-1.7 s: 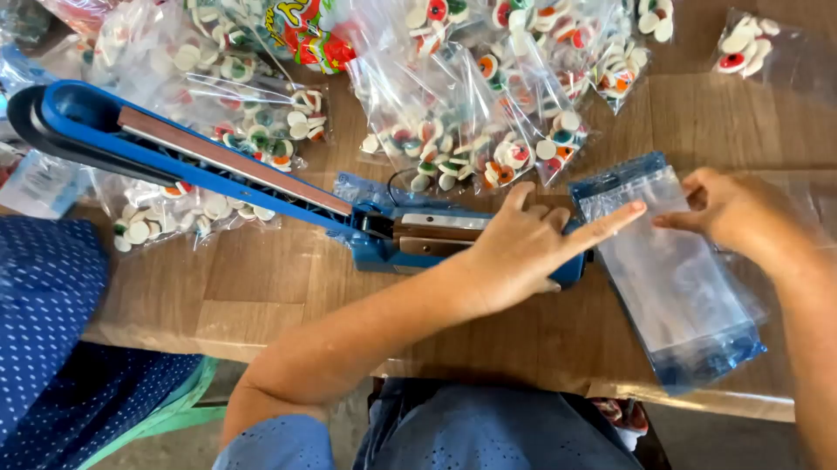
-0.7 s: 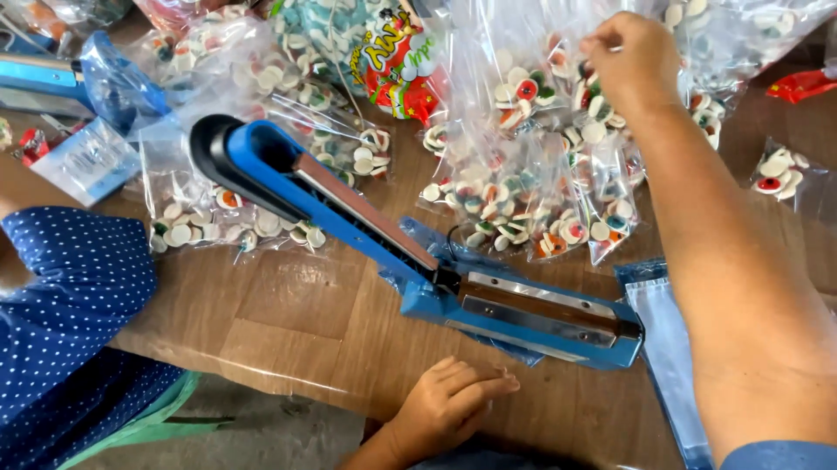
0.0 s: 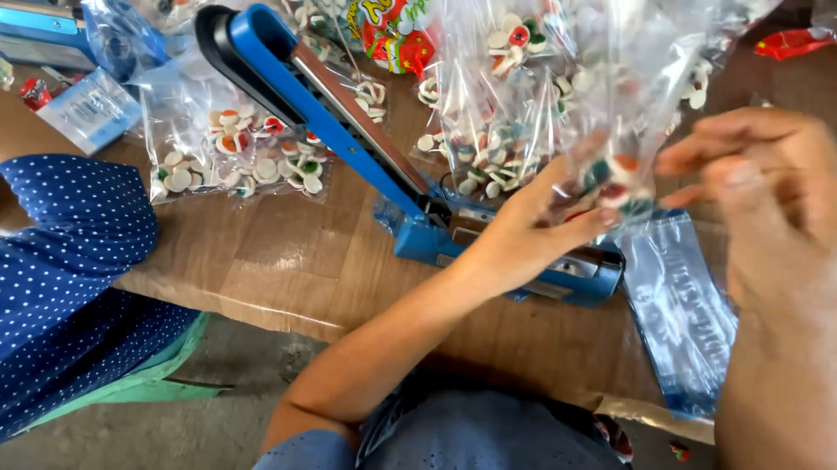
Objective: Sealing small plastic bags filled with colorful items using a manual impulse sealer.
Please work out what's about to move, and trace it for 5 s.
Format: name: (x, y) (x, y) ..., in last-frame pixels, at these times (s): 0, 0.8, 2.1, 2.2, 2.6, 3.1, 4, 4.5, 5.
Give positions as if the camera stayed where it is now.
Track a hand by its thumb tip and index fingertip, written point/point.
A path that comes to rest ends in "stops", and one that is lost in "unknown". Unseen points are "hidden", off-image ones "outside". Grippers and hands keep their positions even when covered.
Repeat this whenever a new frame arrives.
clear bag of eyeball candies: (615, 163) (661, 276) (638, 265) (636, 273) (654, 280) (655, 277) (639, 279) (624, 270) (581, 306)
left hand: (610, 225)/(605, 130) (673, 346)/(678, 248) (615, 302)/(623, 254) (611, 318)/(617, 263) (649, 327)/(662, 270) (646, 316)/(669, 261) (658, 326)/(678, 272) (642, 315)/(667, 273) (565, 300)/(606, 303)
right hand: (722, 160)/(718, 126) (743, 219)/(737, 209) (683, 289)/(672, 243) (685, 286)/(677, 253) (753, 269)/(701, 273) (729, 271)/(689, 280) (679, 301)/(706, 232) (662, 296)/(682, 227) (646, 250)/(628, 178)

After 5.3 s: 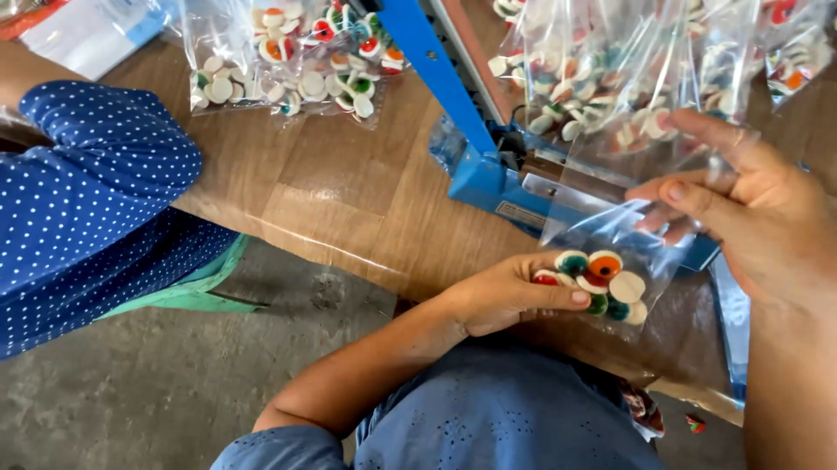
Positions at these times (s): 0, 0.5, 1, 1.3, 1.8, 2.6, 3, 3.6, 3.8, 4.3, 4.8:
blue impulse sealer lever arm: (429, 59) (429, 59) (429, 59) (429, 59) (627, 113) (608, 170) (599, 172) (586, 173) stops
clear bag of eyeball candies: (604, 258) (586, 220) (583, 216) (587, 215) (593, 215) (593, 223) (592, 225) stops
left hand: (582, 302)/(600, 284) (583, 238)/(599, 236) (575, 234)/(588, 234) (579, 235)/(593, 237) (592, 230)/(595, 233) (586, 237)/(597, 228) (584, 240)/(591, 231) (584, 237)/(594, 231) (584, 243)/(591, 235) (585, 247)/(591, 236) (580, 261)/(585, 242)
right hand: (670, 193)/(663, 122) (599, 177)/(584, 140) (593, 179)/(574, 152) (504, 64)/outside (628, 114)/(627, 125) (656, 197)/(645, 152) (649, 203)/(645, 167) (644, 213)/(635, 176) (642, 214)/(637, 177) (647, 204)/(657, 183) (647, 207)/(655, 187)

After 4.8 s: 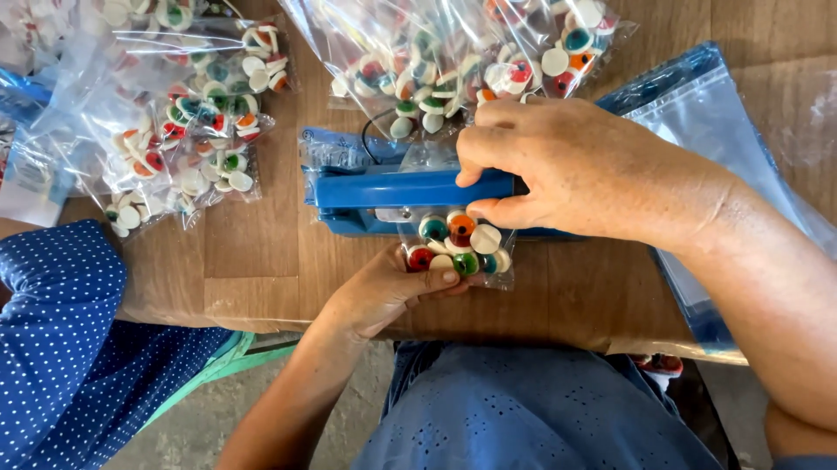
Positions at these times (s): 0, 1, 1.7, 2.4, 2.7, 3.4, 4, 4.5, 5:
blue impulse sealer lever arm: (418, 188) (477, 154) (102, 152) (71, 155) stops
clear bag of eyeball candies: (458, 235) (444, 237) (436, 224) (432, 231) (447, 228) (439, 228) (451, 228) (527, 196) outside
left hand: (456, 276)/(468, 246) (420, 249)/(455, 246) (417, 257)/(451, 261) (418, 259)/(454, 257) (420, 259)/(454, 255) (428, 261)/(446, 254) (430, 268)/(455, 260) (445, 293)/(489, 255) (457, 285)/(496, 265)
right hand: (477, 213)/(477, 188) (590, 182)/(496, 122) (231, 164)/(156, 85) (374, 193)/(355, 135) (463, 193)/(446, 122) (495, 158)/(476, 31) (508, 115)/(501, 124) (613, 57)/(613, 99) outside

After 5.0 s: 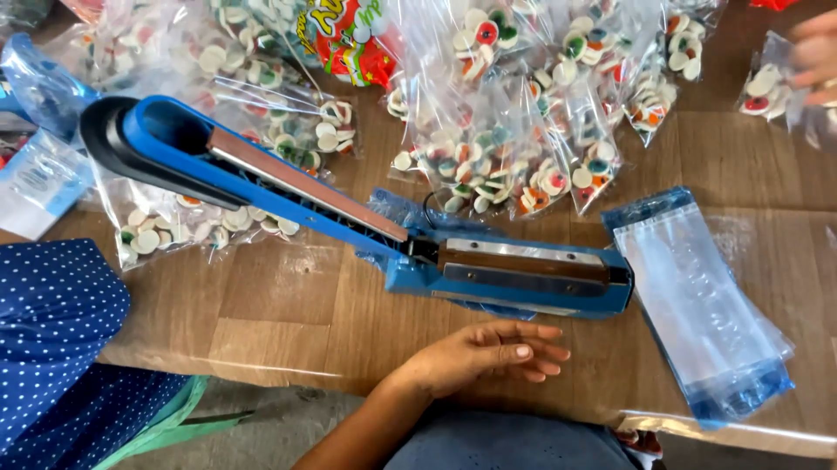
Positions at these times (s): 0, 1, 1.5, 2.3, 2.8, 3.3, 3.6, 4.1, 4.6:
clear bag of eyeball candies: hidden (571, 8) (594, 90) (648, 279) (645, 305) (645, 330) (624, 330) (594, 327) (572, 324)
left hand: (528, 352)/(558, 338) (528, 351)/(559, 343) (543, 299)/(472, 159) (619, 336)/(607, 286) (621, 337)/(641, 298) (644, 398)/(639, 311) (614, 345)/(631, 269) (627, 378)/(614, 287) (609, 374)/(599, 286)
right hand: (818, 35)/(791, 29) outside unknown

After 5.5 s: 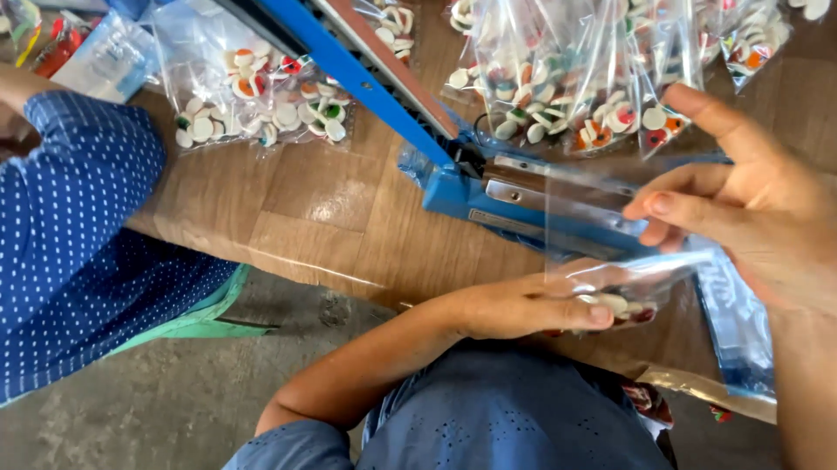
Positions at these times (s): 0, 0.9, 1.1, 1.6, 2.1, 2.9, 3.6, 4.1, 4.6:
blue impulse sealer lever arm: (353, 72) (353, 72) (353, 72) (353, 66) (599, 170) (560, 166) stops
clear bag of eyeball candies: (612, 281) (547, 230) (545, 230) (551, 231) (560, 234) stops
left hand: (602, 309)/(632, 269) (537, 245)/(555, 240) (538, 245)/(551, 241) (539, 244)/(557, 244) (549, 242)/(562, 241) (547, 241)/(562, 235) (549, 244)/(555, 239) (546, 247)/(554, 237) (551, 253)/(557, 240)
right hand: (656, 205)/(669, 94) (555, 188)/(533, 156) (551, 163)/(529, 122) (389, 54)/(350, 31) (724, 188)/(660, 141) (607, 199)/(572, 157) (605, 200)/(571, 153) (606, 204)/(581, 166) (606, 201)/(587, 171)

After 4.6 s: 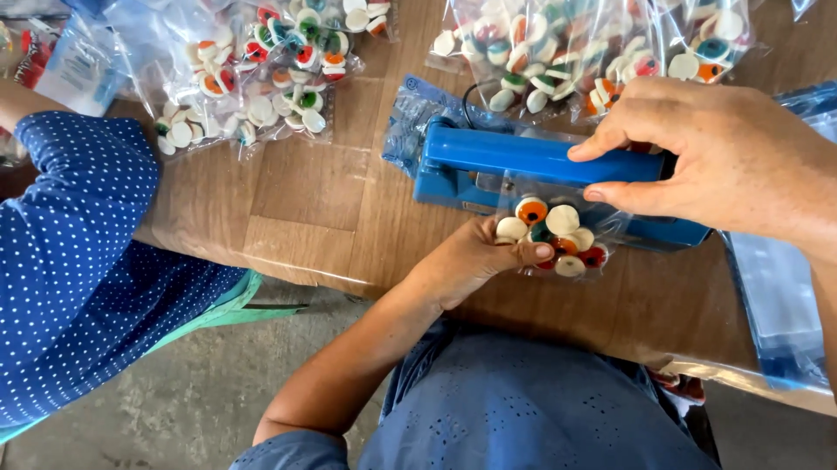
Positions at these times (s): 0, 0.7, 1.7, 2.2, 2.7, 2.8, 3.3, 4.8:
blue impulse sealer lever arm: (547, 158) (550, 158) (556, 162) (414, 113) (210, 42) stops
clear bag of eyeball candies: (555, 230) (559, 227) (562, 230) (550, 226) (551, 222) (549, 220) (524, 218) (558, 225)
left hand: (547, 252)/(555, 234) (546, 256)/(555, 236) (537, 245)/(560, 241) (532, 242)/(546, 244) (524, 241)/(550, 243) (526, 243)/(552, 242) (520, 245)/(541, 249) (540, 256)/(555, 246)
right hand: (609, 189)/(585, 154) (612, 195)/(586, 149) (634, 207)/(612, 142) unknown

